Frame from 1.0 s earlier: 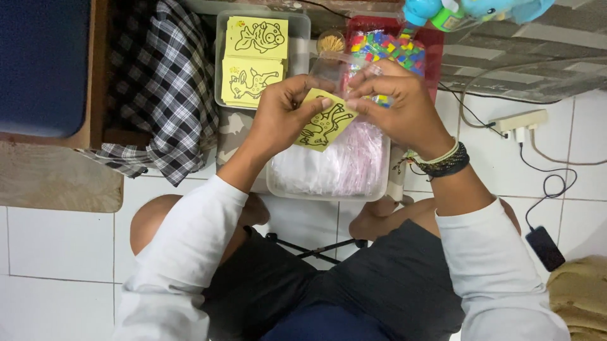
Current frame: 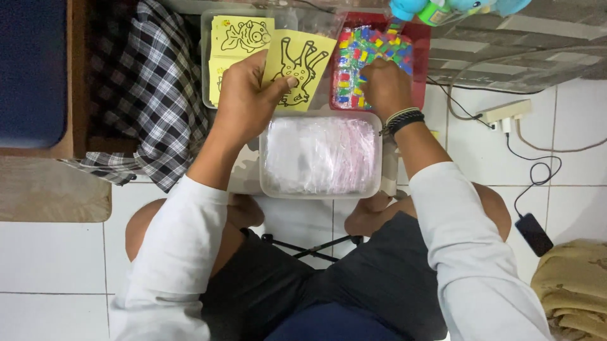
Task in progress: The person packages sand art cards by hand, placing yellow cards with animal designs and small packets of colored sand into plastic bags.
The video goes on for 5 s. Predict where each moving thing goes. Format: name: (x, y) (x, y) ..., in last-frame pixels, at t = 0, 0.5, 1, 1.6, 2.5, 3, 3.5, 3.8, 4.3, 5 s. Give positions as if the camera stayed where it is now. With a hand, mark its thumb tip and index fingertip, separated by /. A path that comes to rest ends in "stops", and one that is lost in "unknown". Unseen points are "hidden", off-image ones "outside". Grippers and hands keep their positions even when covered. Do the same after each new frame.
clear plastic bag with yellow deer card: (298, 68) (297, 68) (314, 85) (328, 95) (319, 90) (250, 33) (234, 35) (235, 32) (244, 36) (295, 71)
strip of colored sand packets: hidden (377, 68) (414, 25) (360, 67) (336, 85) (264, 19) (245, 22) (244, 19) (255, 26) (325, 63)
left hand: (290, 83)/(290, 74) (287, 82)/(289, 72) (303, 98)/(304, 87) (313, 109)/(310, 103) (312, 107)/(314, 92) (256, 55)/(250, 37) (234, 57)/(227, 33) (233, 55)/(225, 31) (244, 59)/(240, 39) (293, 91)/(288, 80)
right hand: (366, 87)/(364, 75) (378, 82)/(374, 73) (424, 29)/(429, 16) (374, 69)/(368, 56) (395, 38)/(390, 30) (332, 58)/(328, 50) (299, 35)/(304, 17) (296, 41)/(306, 26) outside (323, 23)/(328, 17)

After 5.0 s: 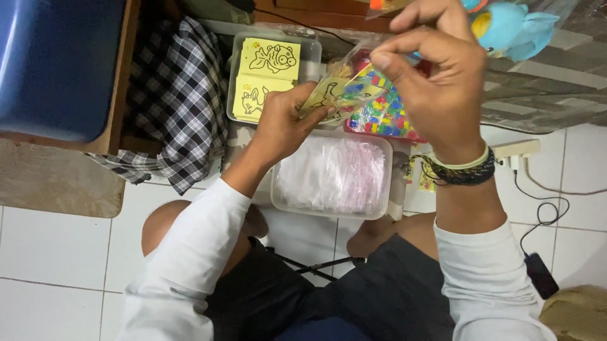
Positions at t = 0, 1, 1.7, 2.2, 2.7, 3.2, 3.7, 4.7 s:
clear plastic bag with yellow deer card: (337, 95) (335, 102) (337, 100) (357, 110) (366, 113) (361, 115) (354, 114) (352, 110)
strip of colored sand packets: (361, 89) (353, 99) (329, 121) (349, 128) (354, 132) (351, 135) (348, 133) (346, 122)
left hand: (329, 111)/(326, 101) (333, 120)/(338, 103) (325, 94)/(310, 112) (348, 94)/(353, 92) (342, 79)/(334, 44) (353, 100)/(362, 90) (351, 96)/(358, 82) (340, 97)/(345, 86)
right hand: (372, 57)/(377, 53) (370, 86)/(373, 79) (367, 85)/(377, 47) (385, 92)/(380, 98) (406, 86)/(392, 96) (400, 89)/(387, 95) (375, 102)/(381, 85) (379, 102)/(380, 95)

